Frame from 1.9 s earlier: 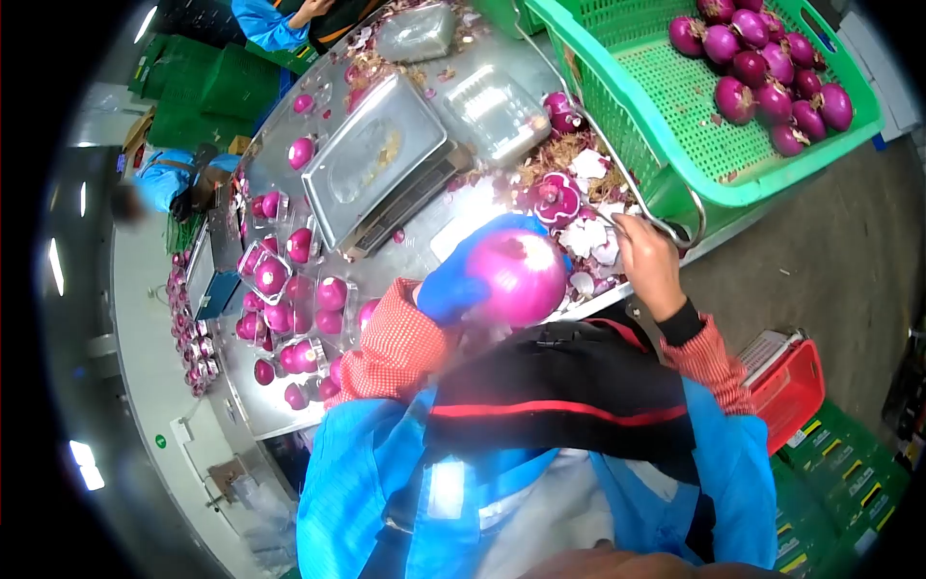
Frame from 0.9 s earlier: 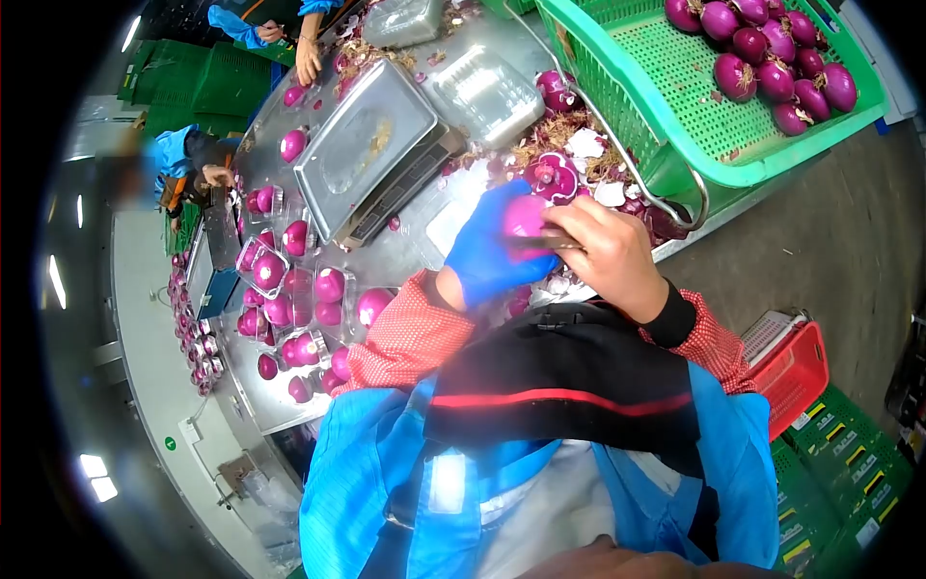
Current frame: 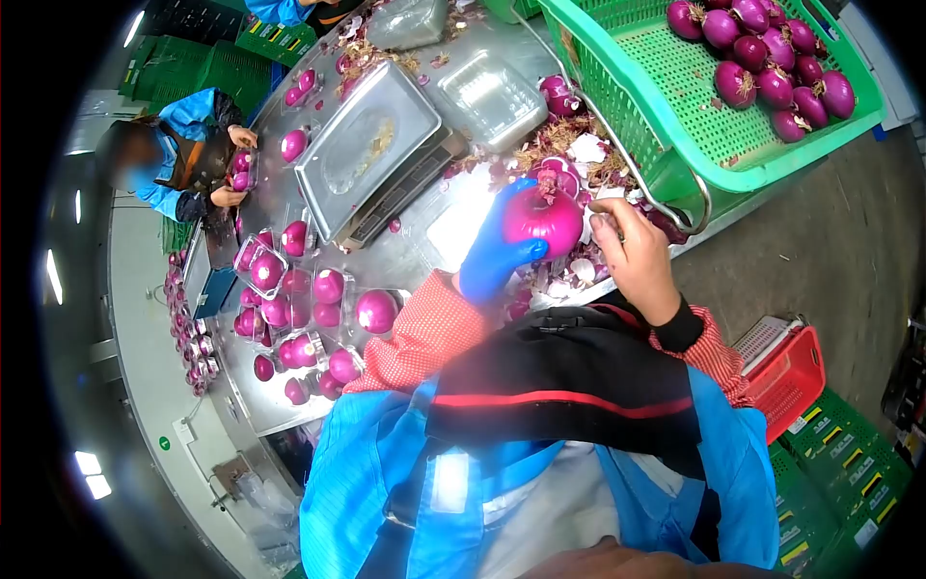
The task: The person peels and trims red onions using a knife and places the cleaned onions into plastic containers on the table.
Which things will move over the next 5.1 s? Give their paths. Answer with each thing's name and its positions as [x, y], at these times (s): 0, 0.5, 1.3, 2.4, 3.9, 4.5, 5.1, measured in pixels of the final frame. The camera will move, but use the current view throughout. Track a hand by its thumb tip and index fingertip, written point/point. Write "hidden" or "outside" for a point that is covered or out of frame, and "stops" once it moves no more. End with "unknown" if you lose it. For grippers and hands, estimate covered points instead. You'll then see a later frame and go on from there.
small paring knife: [600, 216] [578, 230] [562, 243] hidden [564, 224] [588, 222] [619, 188]
large red onion: [543, 220] [537, 250] [474, 242] hidden [437, 259] stops
red onion: [686, 19] [686, 19] [686, 19] outside [544, 226] [526, 232] [544, 222]
left hand: [545, 247]/[530, 180] [540, 280]/[543, 200] [495, 263]/[459, 220] [748, 29]/outside [565, 267]/[535, 179] [543, 273]/[516, 186] [520, 230]/[521, 192]
right hand: [591, 220]/[599, 209] [603, 232]/[595, 209] [553, 258]/[562, 251] [649, 255]/[644, 240] [594, 231]/[592, 208] [605, 239]/[603, 210] [575, 216]/[577, 214]

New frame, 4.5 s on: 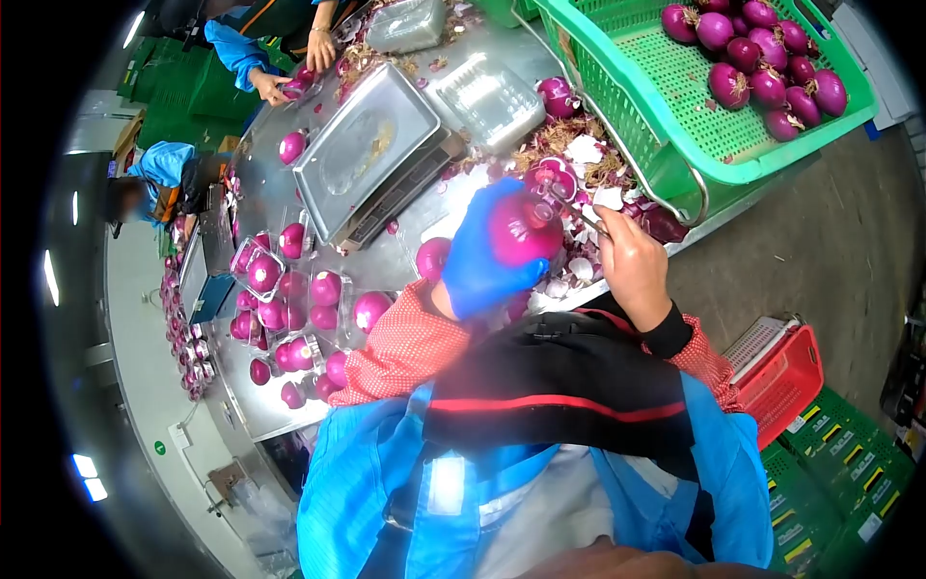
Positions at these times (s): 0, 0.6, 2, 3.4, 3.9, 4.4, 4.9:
small paring knife: [587, 219] [617, 185] [567, 214] [567, 230] [572, 220] [555, 215] [589, 198]
red onion: [525, 230] [541, 220] [514, 215] [513, 215] [514, 216] [524, 234] [537, 218]
left hand: [544, 268]/[517, 182] [520, 225]/[521, 190] [525, 219]/[505, 190] [515, 227]/[505, 183] [526, 237]/[504, 185] [532, 257]/[517, 195] [512, 219]/[516, 186]
right hand: [604, 236]/[602, 207] [574, 213]/[576, 211] [570, 236]/[573, 203] [581, 246]/[584, 215] [577, 234]/[578, 222] [563, 219]/[572, 206] [565, 215]/[558, 207]

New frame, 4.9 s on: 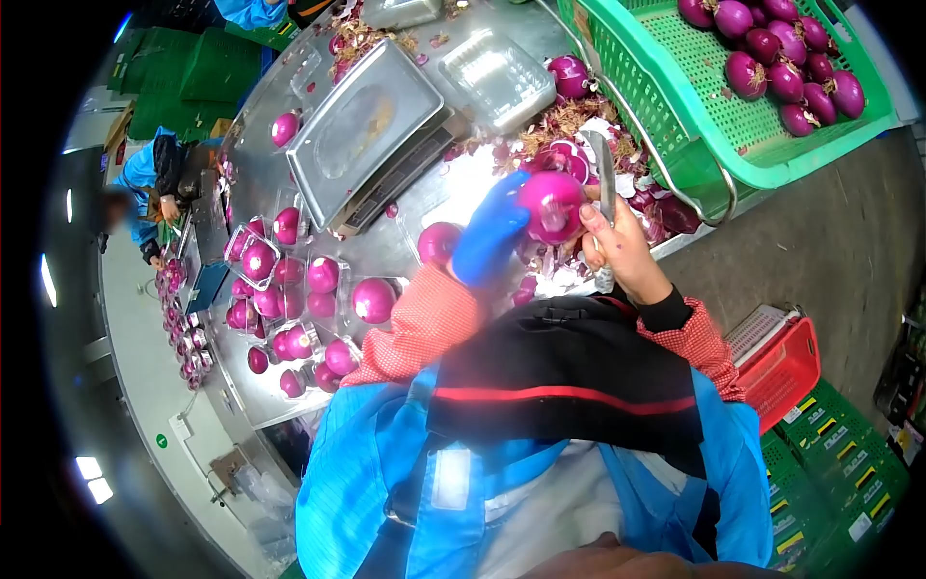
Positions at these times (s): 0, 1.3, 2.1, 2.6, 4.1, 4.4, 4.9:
small paring knife: [606, 188] [608, 177] [566, 194] [573, 224] [587, 198] [577, 229] [588, 226]
red onion: [550, 207] [524, 221] [549, 246] [520, 202] [539, 213] [529, 212] [530, 217]
left hand: [525, 211]/[528, 173] [533, 220]/[519, 192] [560, 270]/[553, 217] [512, 194]/[517, 172] [529, 209]/[537, 186] [513, 206]/[532, 187] [528, 217]/[529, 185]
right hand: [581, 206]/[572, 196] [598, 197]/[594, 201] [574, 196]/[581, 192] [592, 244]/[593, 210] [573, 209]/[581, 196] [591, 246]/[598, 221] [600, 236]/[603, 208]

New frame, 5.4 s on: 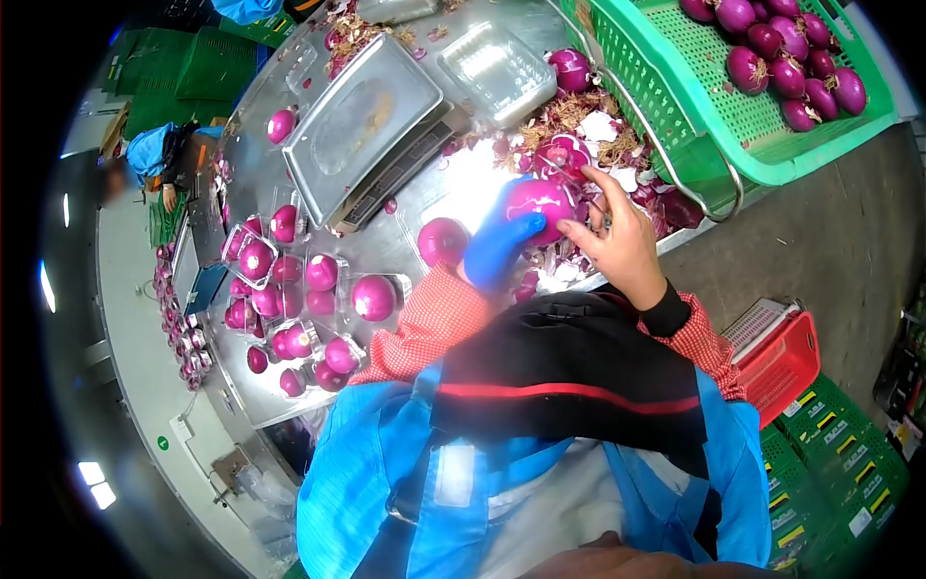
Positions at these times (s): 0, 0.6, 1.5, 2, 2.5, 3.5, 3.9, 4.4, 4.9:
small paring knife: [576, 181] [583, 227] [567, 222] [564, 222] [594, 191] [594, 223] [588, 225] [598, 183] [610, 201]
red onion: [538, 213] [531, 204] [520, 220] [543, 242] [552, 252] [534, 215] [535, 215] [547, 226] [542, 218]
left hand: [536, 215]/[538, 180] [522, 199]/[533, 177] [523, 217]/[520, 193] [546, 243]/[556, 210] [552, 265]/[556, 214] [551, 235]/[538, 184] [556, 240]/[538, 183] [565, 253]/[546, 194] [558, 250]/[539, 181]
right hand: [576, 212]/[587, 185] [603, 247]/[605, 206] [576, 220]/[576, 219] [573, 219]/[577, 193] [599, 199]/[605, 191] [601, 236]/[607, 191] [612, 241]/[607, 203] [598, 204]/[598, 197] [597, 215]/[610, 179]

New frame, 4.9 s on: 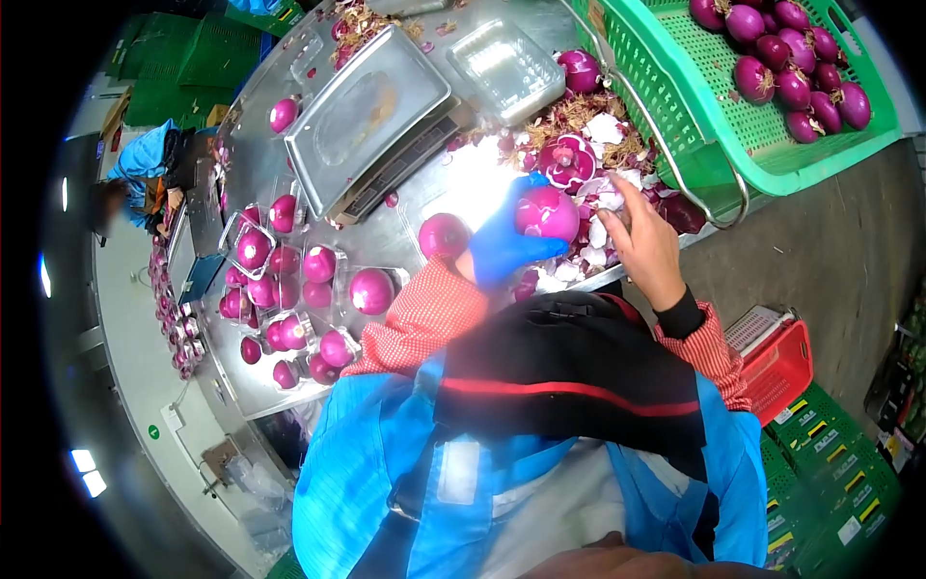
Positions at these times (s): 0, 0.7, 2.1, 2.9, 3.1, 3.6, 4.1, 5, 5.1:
small paring knife: [615, 203] [607, 206] [690, 182] [600, 203] [581, 215] [639, 207] [626, 176] [606, 236] [595, 229]
red onion: [547, 217] [558, 234] [554, 224] [553, 222] [553, 218] [546, 233] [558, 227] [541, 228] [541, 233]
left hand: [562, 250]/[545, 180] [569, 267]/[558, 186] [527, 205]/[560, 193] [562, 235]/[554, 193] [569, 244]/[563, 199] [554, 275]/[551, 204] [570, 259]/[553, 169] [565, 248]/[567, 214] [563, 260]/[566, 224]
right hand: [602, 216]/[616, 181] [606, 227]/[614, 202] [642, 192]/[641, 191] [604, 217]/[610, 203] [611, 233]/[614, 217] [640, 219]/[643, 202] [605, 201]/[629, 182] [583, 238]/[588, 205] [591, 233]/[592, 210]

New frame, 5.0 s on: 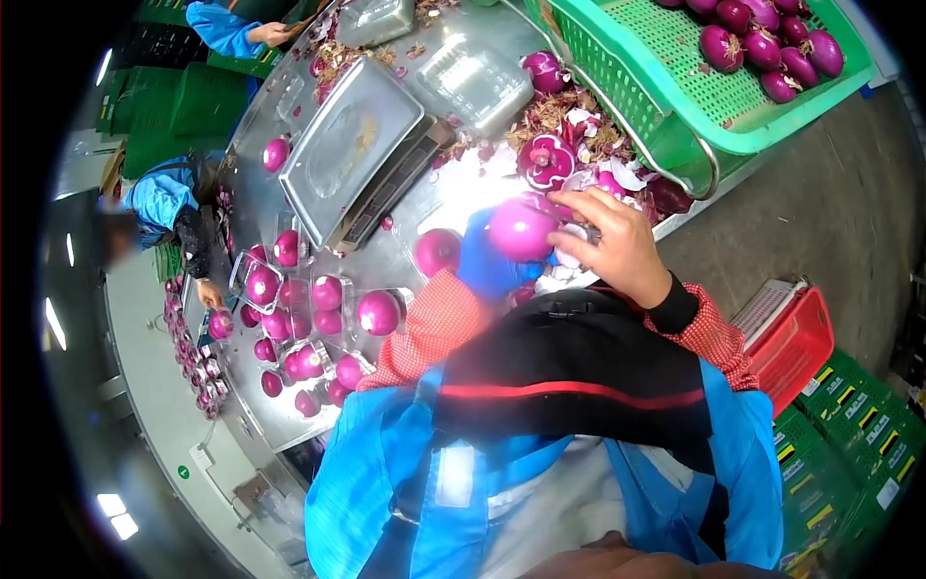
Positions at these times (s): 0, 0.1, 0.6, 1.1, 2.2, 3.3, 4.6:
small paring knife: [582, 226] [570, 221] [575, 183] [571, 183] [465, 228] [415, 254] [477, 217]
large red onion: [437, 253] [437, 253] [437, 253] [437, 253] [469, 268] [268, 237] [257, 219]
red onion: [524, 229] [525, 234] [554, 260] [473, 214] [432, 234] [258, 203] [246, 219]
left hand: [548, 245]/[547, 211] [549, 257]/[547, 221] [533, 247]/[567, 220] [489, 233]/[453, 187] [476, 297]/[466, 287] [274, 256]/[270, 251] [357, 365]/[355, 356]
right hand: [560, 231]/[559, 198] [568, 225]/[564, 202] [579, 203]/[586, 189] [562, 213]/[564, 205] [476, 240]/[478, 223] [423, 272]/[415, 253] [517, 241]/[505, 216]

